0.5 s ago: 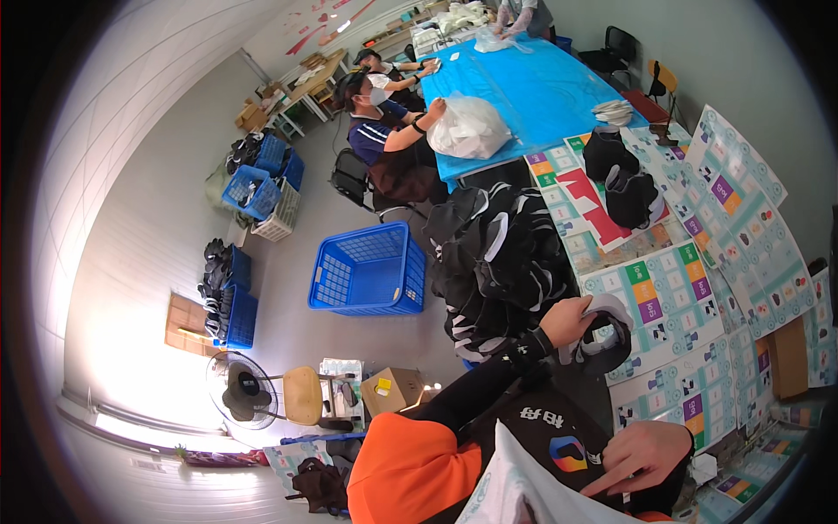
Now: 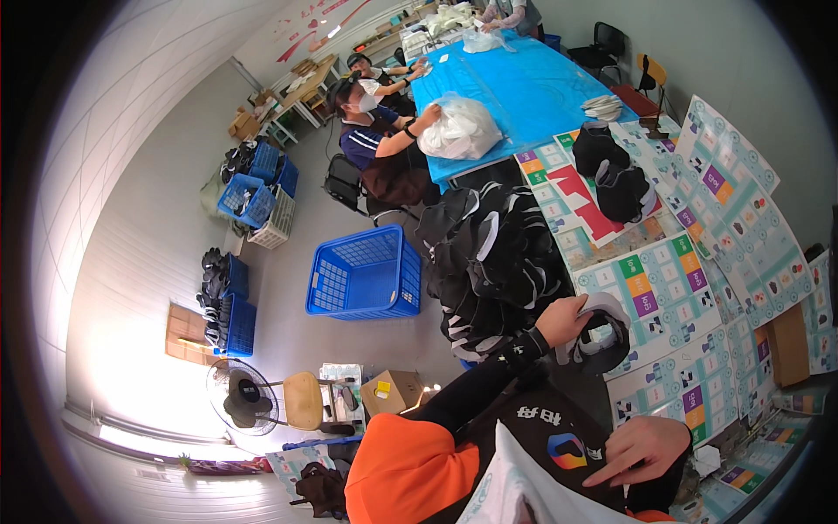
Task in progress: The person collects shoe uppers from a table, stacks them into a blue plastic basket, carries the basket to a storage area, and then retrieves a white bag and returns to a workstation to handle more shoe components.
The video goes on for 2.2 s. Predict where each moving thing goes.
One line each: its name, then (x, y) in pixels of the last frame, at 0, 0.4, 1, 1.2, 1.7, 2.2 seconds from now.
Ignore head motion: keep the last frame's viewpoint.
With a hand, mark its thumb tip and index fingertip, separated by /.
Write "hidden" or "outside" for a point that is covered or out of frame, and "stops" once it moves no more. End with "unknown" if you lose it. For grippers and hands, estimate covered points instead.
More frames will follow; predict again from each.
right hand: (615, 481)/(590, 483) (620, 477)/(596, 476) (623, 471)/(601, 470) (623, 471)/(602, 470) (622, 469)/(602, 466) (626, 442)/(610, 434)

